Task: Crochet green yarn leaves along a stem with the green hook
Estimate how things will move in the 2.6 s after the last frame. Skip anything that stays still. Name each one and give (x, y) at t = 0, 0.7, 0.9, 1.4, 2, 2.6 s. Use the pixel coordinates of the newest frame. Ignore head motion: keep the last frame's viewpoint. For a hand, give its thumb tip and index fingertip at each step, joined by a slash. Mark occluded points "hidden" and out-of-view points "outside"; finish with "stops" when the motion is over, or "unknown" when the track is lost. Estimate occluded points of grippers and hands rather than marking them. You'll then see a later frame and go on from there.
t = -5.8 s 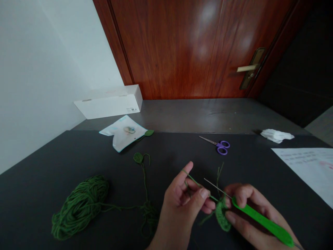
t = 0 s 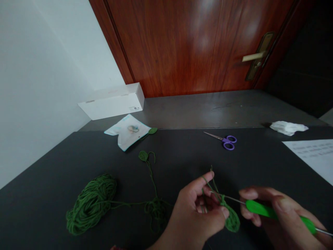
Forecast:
green-handled crochet hook: hidden hidden (270, 222) (270, 215) (282, 213) (279, 209)
green crocheted leaf in progress: (231, 218) (230, 217) (234, 222) (240, 224) (246, 217) (251, 220)
left hand: (231, 215)/(215, 175) (230, 211)/(194, 166) (232, 211)/(200, 166) (195, 173)/(196, 161) (167, 158)/(167, 143) (173, 161)/(184, 160)

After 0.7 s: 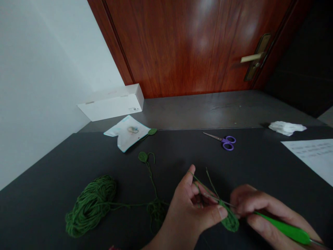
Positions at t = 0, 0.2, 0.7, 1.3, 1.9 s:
green-handled crochet hook: hidden (269, 222) (269, 215) (281, 213) (277, 209)
green crocheted leaf in progress: (229, 218) (234, 222) (239, 224) (245, 217) (250, 221)
left hand: (229, 212)/(194, 167) (231, 212)/(199, 167) (194, 173)/(195, 161) (166, 159)/(166, 144) (172, 162)/(183, 161)

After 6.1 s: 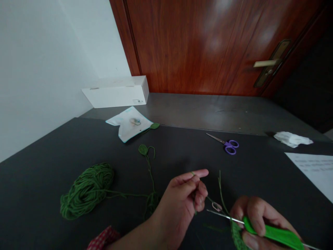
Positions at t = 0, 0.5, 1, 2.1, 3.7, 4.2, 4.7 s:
green-handled crochet hook: hidden (287, 230) (302, 220) outside (298, 227) (284, 203) (299, 204)
green crocheted leaf in progress: hidden (250, 235) (263, 224) (254, 214) (247, 221) (246, 228) (248, 241)
left hand: (201, 178)/(209, 172) (206, 180)/(216, 182) (169, 178)/(172, 166) (232, 190)/(233, 168) (260, 216)/(221, 172) (257, 241)/(226, 178) (261, 242)/(229, 183)

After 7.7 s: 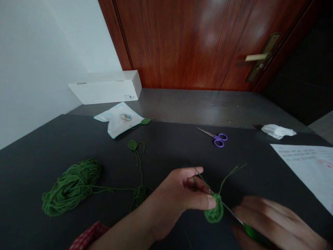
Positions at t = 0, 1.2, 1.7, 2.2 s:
green-handled crochet hook: hidden (275, 206) (281, 218) (289, 234)
green crocheted leaf in progress: (214, 210) (206, 212) (207, 203) (210, 217)
left hand: (225, 205)/(208, 170) (217, 209)/(215, 175) (218, 200)/(214, 176) (220, 219)/(220, 189)

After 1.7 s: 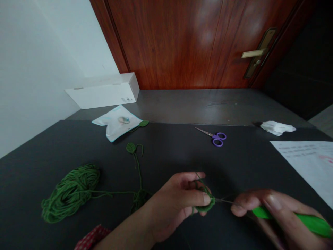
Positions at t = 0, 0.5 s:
green-handled crochet hook: (280, 220) (288, 236)
green crocheted leaf in progress: (205, 206) (209, 219)
left hand: (216, 202)/(212, 177) (219, 221)/(219, 190)

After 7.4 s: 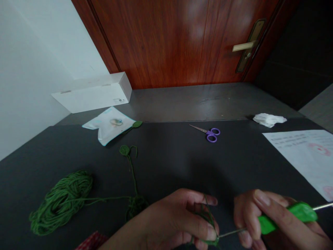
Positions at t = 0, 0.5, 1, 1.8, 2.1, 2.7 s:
green-handled crochet hook: hidden (286, 221) (257, 194) (256, 193) (257, 194) (271, 201)
green crocheted leaf in progress: (211, 235) (209, 227) (206, 213) stops
left hand: (224, 223)/(224, 189) (220, 234)/(222, 202) (219, 224)/(217, 186) (219, 223)/(213, 181) (219, 224)/(213, 182) (217, 223)/(210, 180)

